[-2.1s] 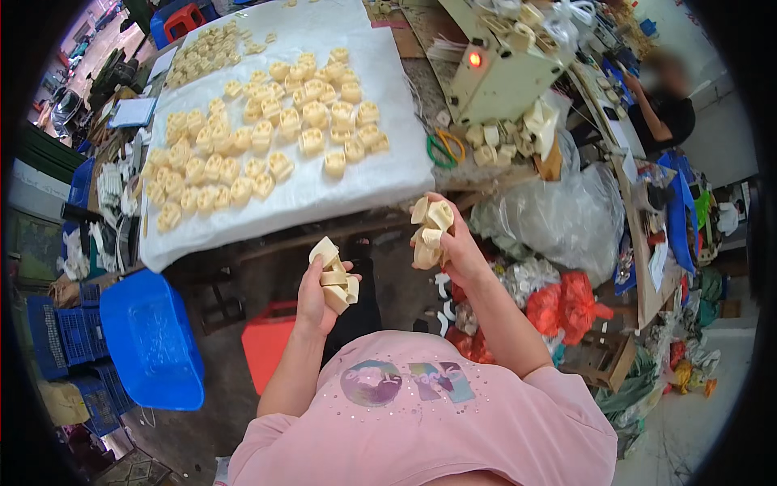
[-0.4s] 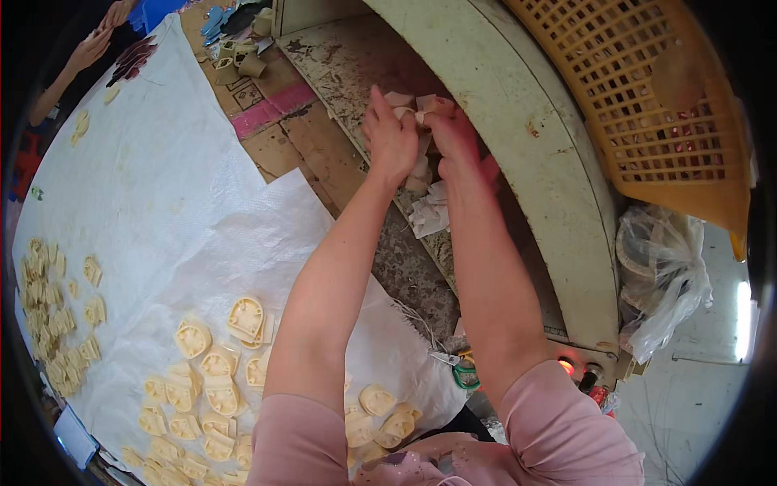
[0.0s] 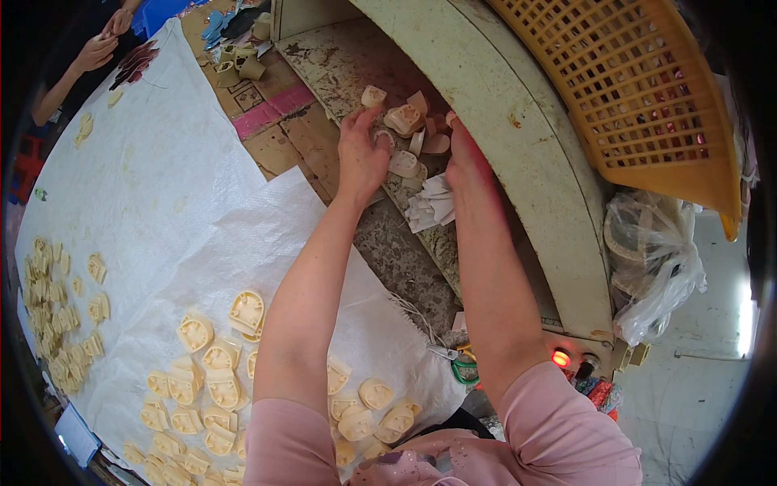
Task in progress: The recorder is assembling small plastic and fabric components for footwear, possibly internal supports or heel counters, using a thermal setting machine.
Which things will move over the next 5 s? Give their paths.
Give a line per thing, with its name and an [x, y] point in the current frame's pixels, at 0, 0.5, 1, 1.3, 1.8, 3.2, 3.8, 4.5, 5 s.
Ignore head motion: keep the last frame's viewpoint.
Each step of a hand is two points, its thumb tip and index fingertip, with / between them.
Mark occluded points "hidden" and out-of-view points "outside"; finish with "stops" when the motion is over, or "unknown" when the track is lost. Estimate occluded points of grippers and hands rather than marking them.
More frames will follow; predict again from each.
left hand: [380, 137]/[376, 109] [319, 186]/[311, 144] outside outside/[346, 483] outside outside outside outside unknown
right hand: [448, 113]/[448, 105] [377, 272]/[363, 243] [407, 377]/[395, 368] [415, 403]/[406, 394] [421, 423]/[406, 422] [333, 429]/[320, 423] [342, 445]/[328, 437] outside outside

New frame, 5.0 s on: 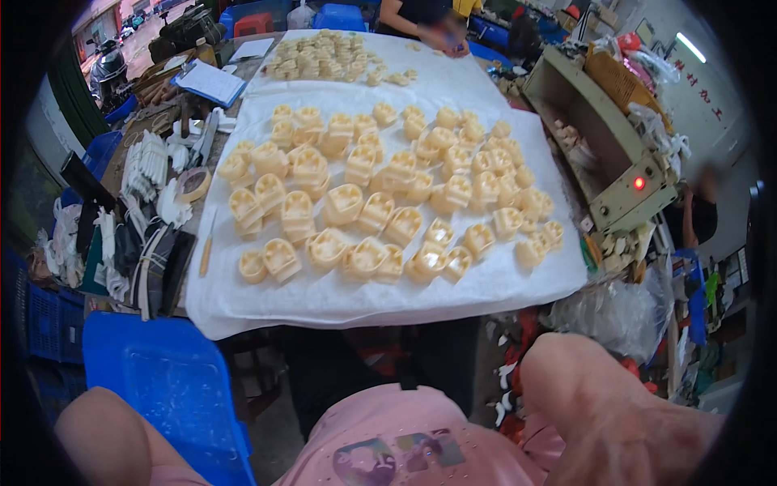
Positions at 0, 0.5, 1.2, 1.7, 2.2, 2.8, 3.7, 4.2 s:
bundle of black and white fabric strips: [152, 267] [152, 267] [152, 267] [160, 249] [195, 294] [213, 286] [214, 307] [238, 313]
bundle of beige fabric strips: hidden hidden hidden hidden [193, 312] [216, 313] [209, 329] [169, 334]
yellow rubber band: hidden hidden hidden hidden [202, 291] [230, 299] [230, 305] [254, 311]
right hand: [604, 471]/[602, 463] [651, 398]/[648, 404] [442, 315]/[430, 290] [265, 302]/[238, 288] [241, 291]/[225, 281] [244, 314]/[233, 259] [251, 324]/[213, 261] [283, 328]/[249, 284]

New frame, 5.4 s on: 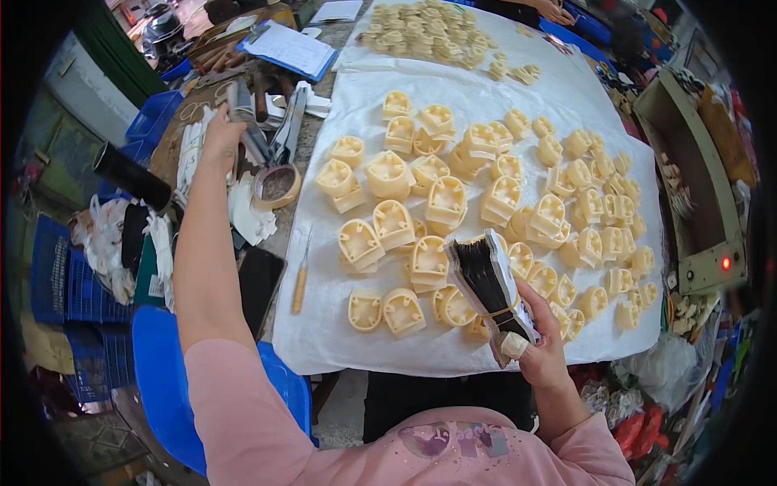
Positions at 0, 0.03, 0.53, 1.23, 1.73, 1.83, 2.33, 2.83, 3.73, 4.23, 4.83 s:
bundle of black and white fabric strips: [490, 292] [493, 290] [506, 293] [502, 287] [513, 282] [515, 282] [525, 284] [471, 312] [447, 397] [402, 415] [420, 445]
small bundle of grey strips: [251, 140] [254, 132] [262, 83] [311, 88] stops
bundle of dark grey and white strips: [289, 125] [289, 125] [289, 125] [319, 103] [310, 71] [316, 72] [328, 85] stops
yellow rubber band: [501, 312] [504, 311] [515, 311] [509, 300] [517, 294] [519, 294] [532, 296] [481, 320] [447, 405] [410, 429] [429, 454]
left hand: [249, 123]/[245, 109] [253, 123]/[248, 106] [260, 108]/[245, 85] [304, 130]/[292, 106] [312, 87]/[285, 72] [317, 85]/[295, 68] [322, 103]/[323, 79] [451, 334]/[446, 285] [444, 372]/[454, 358] [377, 378]/[399, 378] [347, 397]/[351, 383]
right hand: [502, 340]/[510, 282] [502, 338]/[509, 282] [510, 338]/[523, 286] [503, 328]/[520, 279] [512, 322]/[524, 278] [513, 320]/[529, 278] [525, 321]/[537, 279] [499, 339]/[470, 300] [467, 401]/[468, 407] [449, 436]/[439, 438] [451, 449]/[446, 450]

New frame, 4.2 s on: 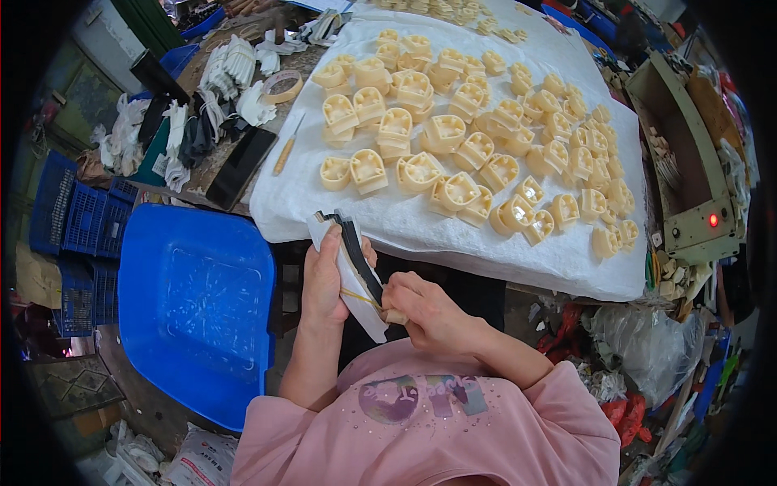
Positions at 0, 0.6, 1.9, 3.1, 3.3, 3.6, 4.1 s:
bundle of black and white fabric strips: [352, 275] [373, 337] [258, 206] [257, 176] [283, 163] [286, 156] [284, 154]
wooden-handled awl: [287, 151] [287, 151] [287, 151] [297, 115] [303, 127] [370, 120] [432, 181]
yellow rubber band: [359, 298] [383, 351] hidden [243, 125] stops
left hand: [331, 226]/[353, 233] [305, 271]/[311, 259] [260, 178]/[260, 180] [265, 156]/[255, 154] [293, 160]/[272, 140] [290, 176]/[267, 142] [286, 180]/[279, 154]
right hand: [403, 317]/[390, 311] [408, 350]/[401, 345] [378, 178]/[355, 167] [286, 145]/[290, 135] [303, 143]/[301, 123] [374, 149]/[371, 128] [430, 210]/[427, 184]

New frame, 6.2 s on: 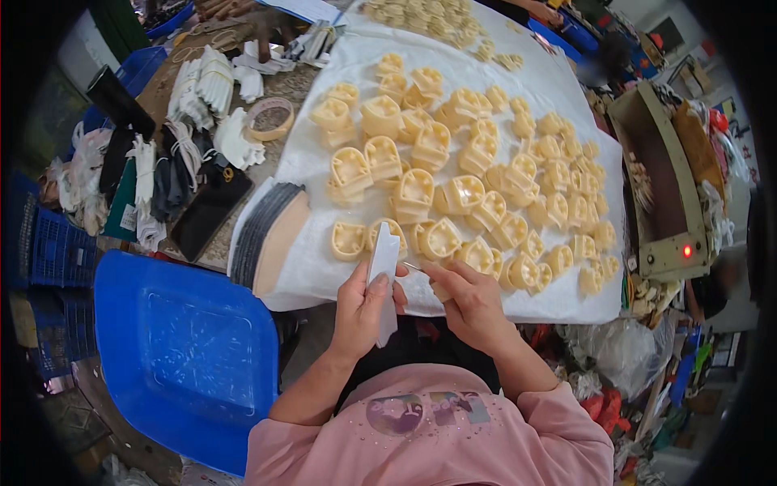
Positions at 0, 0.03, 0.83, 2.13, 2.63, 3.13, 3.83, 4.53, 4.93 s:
wooden-handled awl: [425, 273] [426, 275] hidden [456, 329] hidden hidden [523, 366] [534, 365] [525, 367]
thin stack of white fabric strips: [384, 277] [386, 281] [423, 307] [443, 332] [453, 343] [403, 340] [496, 350] [513, 376] [506, 380]
clear backing film: hidden hidden hidden [443, 317] [448, 338] [466, 340] [522, 301] [527, 312] [546, 318]
left hand: [386, 277]/[398, 266] [390, 280]/[402, 269] [419, 286]/[430, 274] [451, 334]/[454, 315] [450, 334]/[465, 326] [394, 306]/[407, 291] [502, 355]/[501, 345] [514, 382]/[510, 381] [506, 385]/[504, 387]
right hand: [449, 294]/[425, 268] [449, 296]/[426, 270] [501, 356]/[488, 346] [471, 349]/[464, 331] [478, 358]/[471, 350] [497, 359]/[491, 353] [546, 339]/[543, 340] [550, 349]/[549, 348] [565, 349]/[565, 347]

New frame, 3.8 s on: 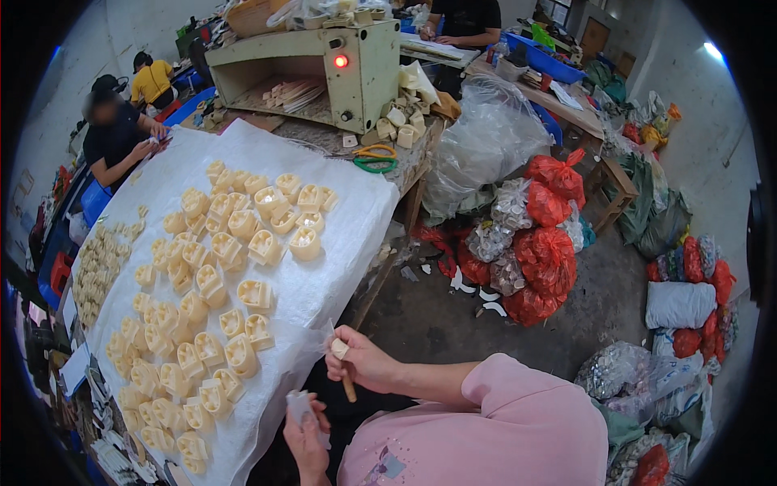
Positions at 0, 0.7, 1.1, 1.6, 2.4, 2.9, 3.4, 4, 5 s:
wooden-handled awl: [347, 383] [352, 369] [360, 372] [361, 368] [322, 374] hidden hidden [289, 386] [296, 384]
thin stack of white fabric strips: [303, 413] [353, 398] [359, 402] [359, 401] [330, 413] [289, 404] [282, 390] [284, 411] [289, 409]
clear backing film: [301, 338] [314, 336] [339, 307] [389, 308] hidden hidden hidden hidden hidden
left hand: [307, 413]/[310, 399] [356, 402]/[366, 396] [361, 407]/[373, 402] [362, 407]/[369, 400] [328, 411]/[337, 396] [301, 407]/[274, 384] [295, 406]/[269, 384] [285, 416]/[277, 395] [283, 414]/[279, 396]
right hand: [329, 345]/[330, 347] [344, 342]/[343, 343] [366, 310]/[363, 309] [436, 332]/[433, 314] [304, 354]/[297, 363] [288, 414]/[293, 399] [285, 396]/[289, 392] [279, 409]/[283, 404] [286, 403]/[290, 401]

